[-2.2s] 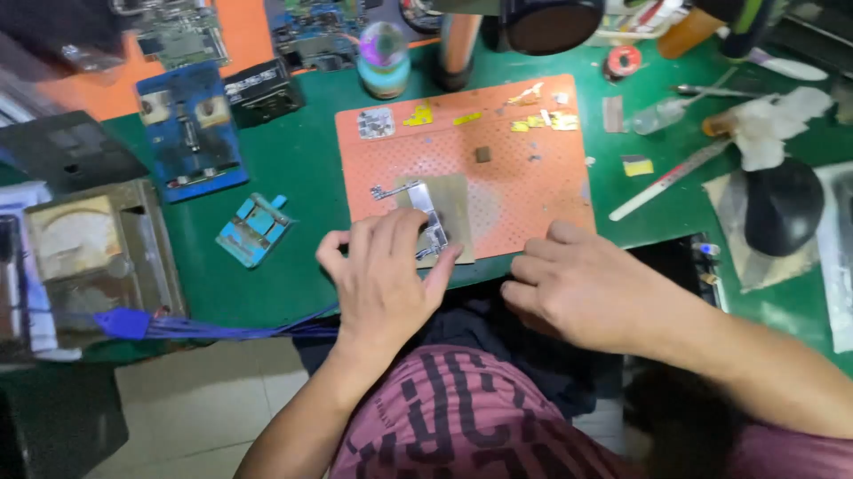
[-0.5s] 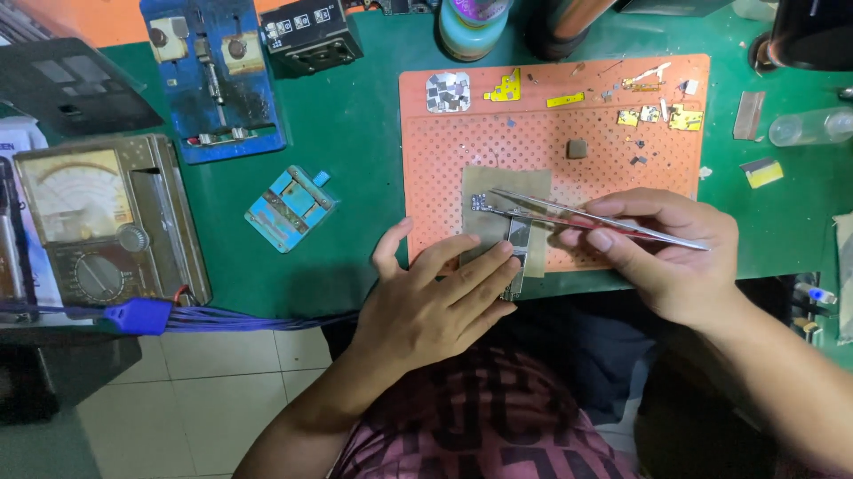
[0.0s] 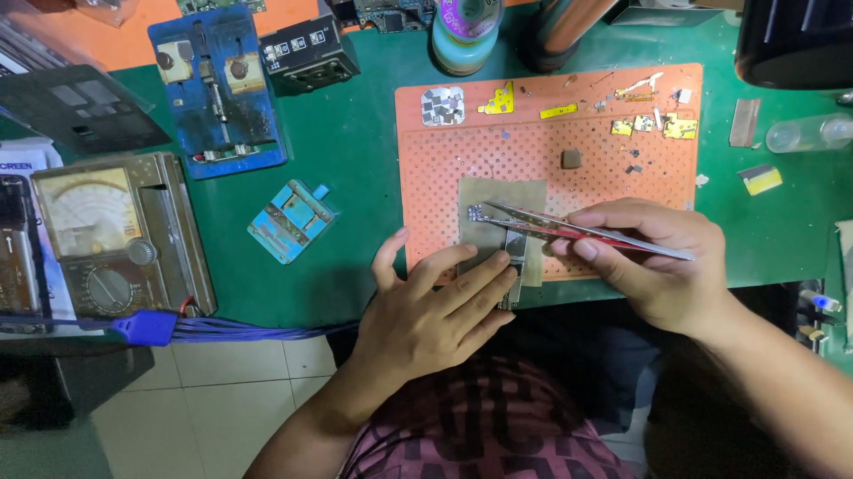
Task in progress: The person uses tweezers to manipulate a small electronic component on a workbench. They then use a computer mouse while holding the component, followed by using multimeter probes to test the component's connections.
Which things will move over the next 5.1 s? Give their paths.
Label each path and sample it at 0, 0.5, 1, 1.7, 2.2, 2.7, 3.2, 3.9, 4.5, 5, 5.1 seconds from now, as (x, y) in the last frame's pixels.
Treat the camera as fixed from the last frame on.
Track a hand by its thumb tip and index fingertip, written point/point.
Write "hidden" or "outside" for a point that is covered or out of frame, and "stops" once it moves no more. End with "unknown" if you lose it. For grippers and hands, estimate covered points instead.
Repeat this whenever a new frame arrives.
small L-shaped phone circuit board: (516, 245) (516, 246) (519, 257) (538, 317) (541, 318) (542, 319) (526, 281) (526, 266) stops
metal tweezers: (590, 233) (591, 235) (605, 251) (624, 304) (611, 276) (610, 268) (636, 264) (654, 283) (632, 261) stops
left hand: (515, 309)/(513, 270) (516, 311)/(515, 274) (522, 324)/(517, 288) (526, 383)/(537, 331) (511, 367)/(536, 335) (510, 367)/(537, 337) (523, 357)/(517, 314) (520, 320)/(522, 294) stops
right hand: (579, 251)/(575, 227) (581, 251)/(574, 226) (587, 254)/(577, 229) (591, 258)/(580, 244) (586, 246)/(578, 224) (582, 247)/(576, 225) (613, 239)/(602, 215) (590, 284)/(579, 263) (578, 274)/(565, 242) stops

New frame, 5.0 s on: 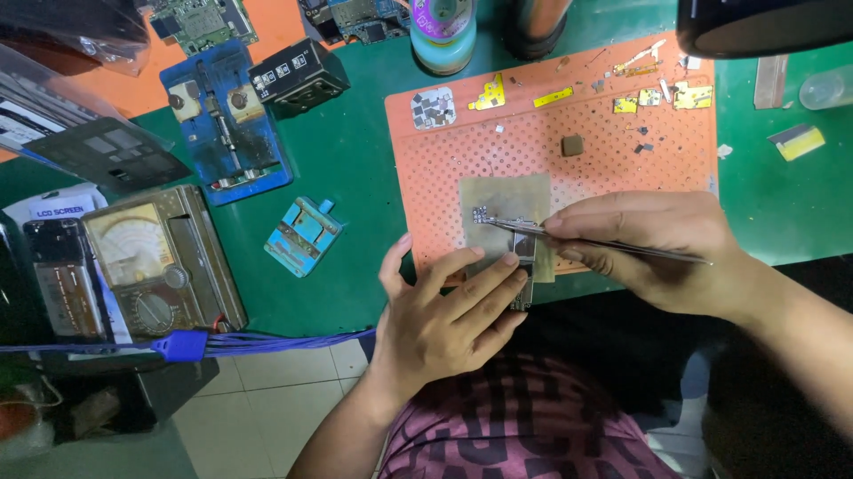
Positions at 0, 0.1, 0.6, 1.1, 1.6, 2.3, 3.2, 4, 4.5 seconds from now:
small L-shaped phone circuit board: (524, 247) (524, 248) (524, 248) (532, 261) (542, 317) (543, 320) (541, 319) (452, 238) (529, 261)
metal tweezers: (600, 242) (599, 243) (599, 243) (607, 257) (589, 231) (591, 233) (596, 245) (597, 259) (607, 258)
left hand: (525, 308)/(521, 277) (525, 308)/(518, 279) (526, 308)/(522, 279) (529, 321)/(528, 293) (541, 378)/(543, 337) (534, 381)/(544, 336) (539, 381)/(540, 337) (528, 339)/(525, 310) (527, 318)/(528, 286)
right hand: (571, 258)/(558, 230) (573, 257)/(557, 232) (573, 258)/(556, 230) (582, 267)/(560, 245) (576, 245)/(555, 227) (574, 247)/(556, 226) (580, 262)/(557, 239) (576, 274)/(557, 250) (575, 268)/(560, 242)

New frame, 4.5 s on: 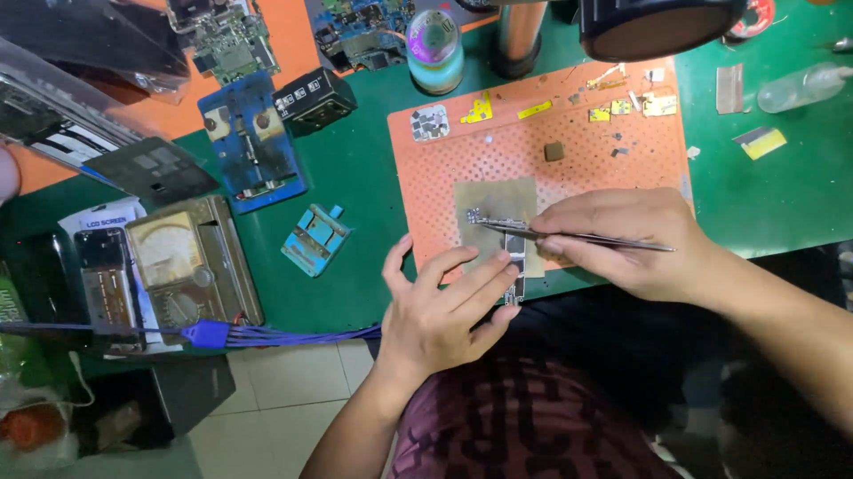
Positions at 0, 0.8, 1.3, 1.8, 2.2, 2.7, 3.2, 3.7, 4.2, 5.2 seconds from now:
small L-shaped phone circuit board: (514, 246) (513, 241) (511, 264) (516, 275) (521, 276) (520, 274) (511, 251) (509, 248) (508, 245) (508, 284)
metal tweezers: (580, 237) (575, 232) (583, 246) (569, 236) (570, 230) (565, 225) (589, 225) (578, 229) (570, 230) (555, 227)
left hand: (515, 299)/(514, 268) (514, 293)/(510, 265) (515, 320)/(512, 292) (519, 332)/(515, 296) (522, 331)/(519, 300) (520, 332)/(518, 297) (505, 301)/(495, 268) (492, 270)/(462, 216) (489, 265)/(462, 211) (489, 316)/(459, 247)
right hand: (552, 247)/(538, 225) (548, 250)/(535, 224) (562, 259)/(541, 239) (555, 247)/(535, 226) (559, 245)/(540, 222) (559, 239)/(537, 212) (561, 239)/(549, 210) (545, 246)/(538, 214) (541, 248)/(528, 219) (543, 243)/(525, 212)

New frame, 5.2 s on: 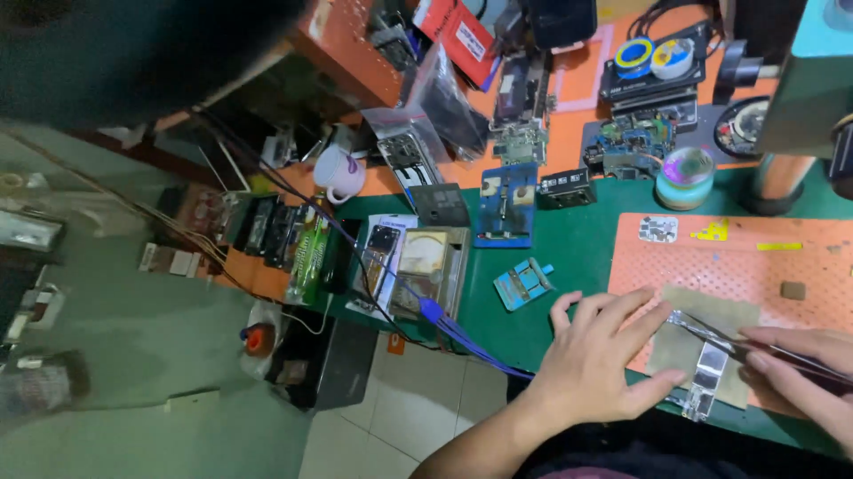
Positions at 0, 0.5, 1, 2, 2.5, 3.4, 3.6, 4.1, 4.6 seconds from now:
small L-shaped phone circuit board: (710, 362) (717, 371) (717, 375) (712, 358) (724, 348) (721, 343) (724, 339) (745, 320) (743, 332)
metal tweezers: (780, 354) (783, 352) (783, 352) (820, 364) (788, 376) (738, 373) (739, 370) (759, 370) outside
blue multi-lead power cable: (462, 339) (462, 339) (462, 339) (462, 339) (471, 332) (487, 326) (493, 325) (464, 343) (464, 343)
left hand: (681, 379)/(668, 316) (685, 389)/(672, 320) (685, 393)/(675, 322) (683, 376)/(667, 307) (697, 398)/(704, 385) (699, 381)/(694, 379) (675, 381)/(674, 378) (556, 447)/(562, 416) (765, 391)/(752, 330)
right hand: (759, 363)/(745, 328) (760, 362)/(749, 335) (762, 360)/(756, 330) (774, 365)/(764, 337) (756, 383)/(742, 362) (699, 396)/(721, 370) (700, 390)/(721, 368) (732, 451)/(727, 364) outside

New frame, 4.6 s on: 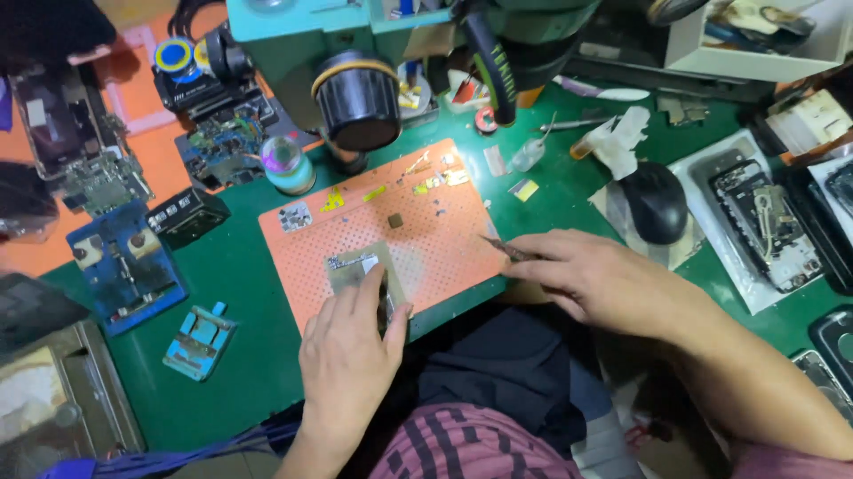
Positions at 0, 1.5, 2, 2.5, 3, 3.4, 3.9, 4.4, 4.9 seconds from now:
small L-shaped phone circuit board: (373, 274) (345, 290) (375, 292) (377, 296) (374, 294) (375, 294) (375, 293) (373, 292) (367, 289)
metal tweezers: (516, 253) (562, 225) stops
left hand: (406, 308)/(378, 269) (340, 336)/(308, 275) (355, 324)/(363, 292) (382, 314)/(367, 285) (377, 315)/(365, 284) (377, 314)/(367, 284) (376, 312)/(366, 284) (375, 311)/(366, 283) (380, 312)/(357, 282)
right hand: (539, 286)/(504, 275) (657, 216)/(674, 178) (648, 222)/(658, 188) (643, 218)/(655, 182) (647, 213)/(660, 173) (649, 214)/(657, 180) (653, 211)/(658, 178) (652, 212)/(658, 179) (656, 214)/(675, 171)

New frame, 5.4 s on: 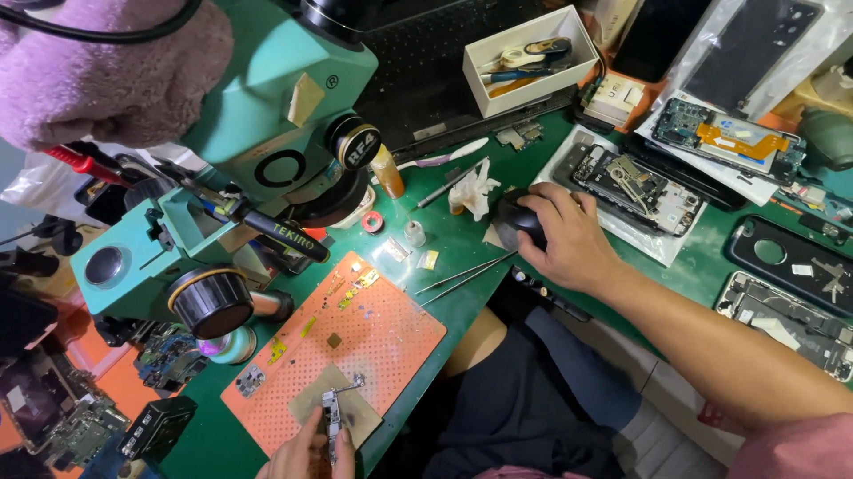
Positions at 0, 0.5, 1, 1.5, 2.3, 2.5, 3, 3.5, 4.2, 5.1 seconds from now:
right hand: (521, 232)/(523, 201) (522, 231)/(518, 196) (522, 232)/(519, 198) (522, 233)/(520, 196) (525, 231)/(514, 209) (523, 232)/(511, 211) stops

